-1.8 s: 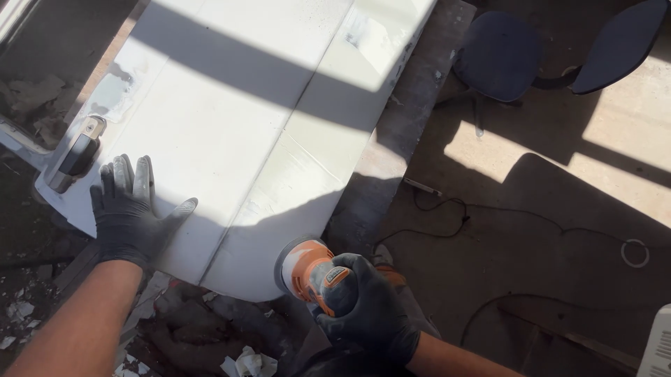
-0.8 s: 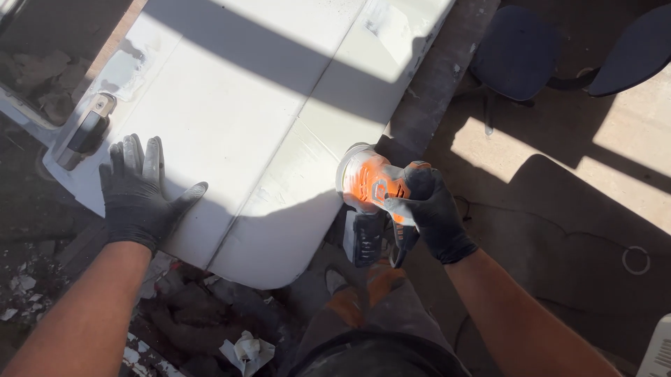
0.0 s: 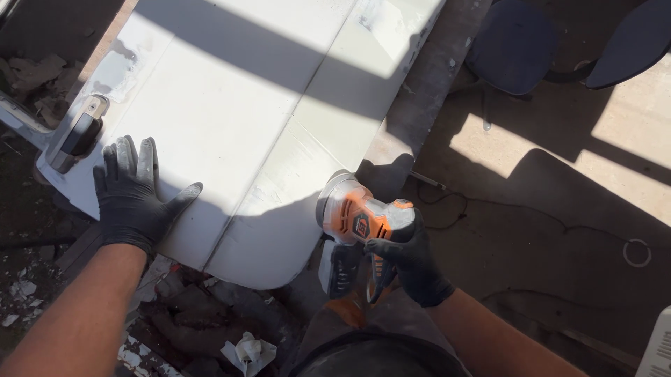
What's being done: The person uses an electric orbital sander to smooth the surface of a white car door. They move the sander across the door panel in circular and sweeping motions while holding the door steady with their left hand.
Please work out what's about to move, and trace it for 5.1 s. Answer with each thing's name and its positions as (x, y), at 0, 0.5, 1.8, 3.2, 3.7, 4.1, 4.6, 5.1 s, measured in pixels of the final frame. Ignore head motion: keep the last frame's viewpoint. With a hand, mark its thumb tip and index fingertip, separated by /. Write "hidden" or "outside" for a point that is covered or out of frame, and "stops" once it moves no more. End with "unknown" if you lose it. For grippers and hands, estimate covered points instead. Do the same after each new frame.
orange electric orbital sander: (362, 217) (395, 153) (374, 150) (348, 172) (324, 196) (329, 188) (329, 171) (339, 131)
right hand: (370, 245)/(389, 208) (397, 163)/(416, 141) (371, 161)/(383, 123) (352, 184)/(361, 143) (337, 185)/(344, 134) (342, 200)/(337, 150) (334, 191)/(341, 145) (337, 142)/(351, 106)

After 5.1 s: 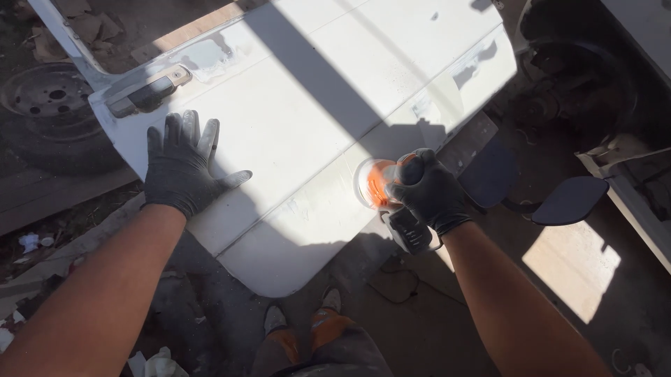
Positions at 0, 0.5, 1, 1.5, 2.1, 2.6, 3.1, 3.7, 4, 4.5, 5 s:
orange electric orbital sander: (388, 184) (385, 187) (362, 221) (351, 231) (385, 177) (370, 172) (354, 184) (361, 178) (337, 200) (355, 191) (386, 173)
right hand: (385, 192)/(404, 169) (383, 198)/(400, 173) (369, 230)/(382, 204) (355, 242)/(369, 209) (381, 179)/(394, 140) (370, 175)/(380, 152) (359, 167)/(369, 165) (361, 174)/(374, 161) (350, 191)/(361, 165) (359, 201)/(370, 172) (385, 179)/(396, 157)

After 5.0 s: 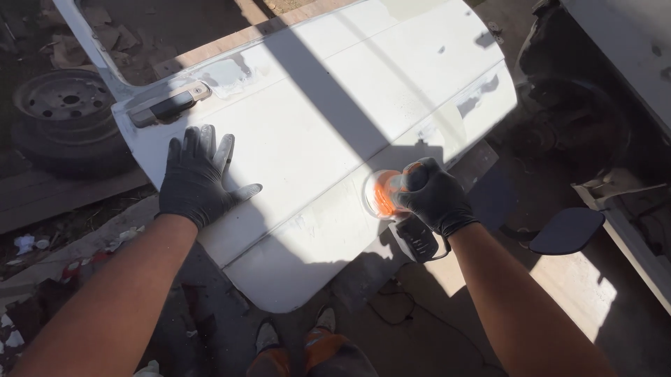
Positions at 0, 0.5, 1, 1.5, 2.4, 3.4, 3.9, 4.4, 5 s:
orange electric orbital sander: (395, 194) (394, 206) (363, 239) (345, 267) (339, 261) (321, 238) (338, 224) (354, 216) (300, 252)
right hand: (394, 200)/(406, 179) (389, 215)/(407, 188) (364, 246)/(388, 201) (350, 271)/(373, 230) (338, 278)/(352, 222) (316, 256)/(329, 210) (333, 243)/(348, 201) (342, 234)/(359, 192) (302, 270)/(314, 226)

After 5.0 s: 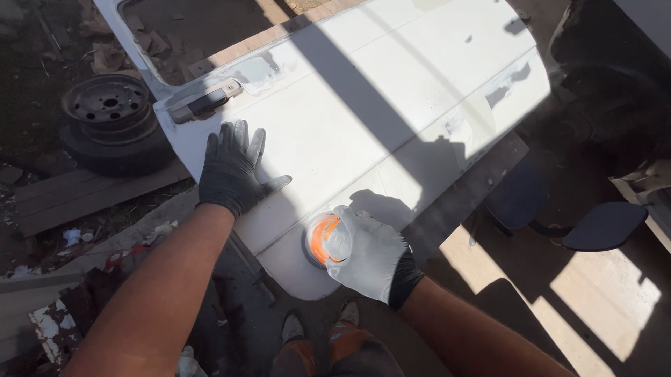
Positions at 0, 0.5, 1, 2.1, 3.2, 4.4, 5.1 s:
orange electric orbital sander: (331, 241) (306, 266) (324, 253) (383, 203) (351, 227) (282, 290) (363, 239)
right hand: (334, 258)/(345, 217) (309, 284)/(323, 237) (343, 247)/(358, 210) (383, 199)/(396, 168) (349, 242)/(363, 208) (296, 302)/(286, 272) (361, 266)/(369, 224)

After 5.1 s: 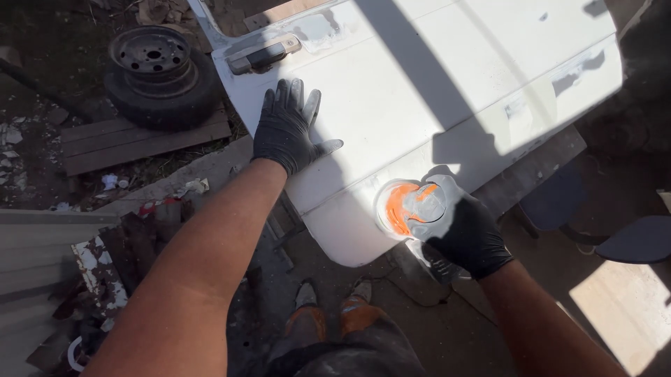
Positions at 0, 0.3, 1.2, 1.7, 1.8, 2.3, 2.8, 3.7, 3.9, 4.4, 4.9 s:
orange electric orbital sander: (412, 208) (362, 253) (328, 241) (323, 243) (337, 233) (358, 221) (342, 254) (328, 252) (331, 260) (342, 267) (346, 276)
right hand: (409, 235)/(420, 194) (361, 273)/(377, 230) (356, 269)/(339, 236) (343, 259)/(333, 236) (367, 257)/(354, 229) (378, 251)/(359, 220) (359, 270)/(351, 261) (350, 279)/(338, 268) (335, 288)/(330, 276) (345, 292)/(339, 279) (349, 305)/(339, 280)

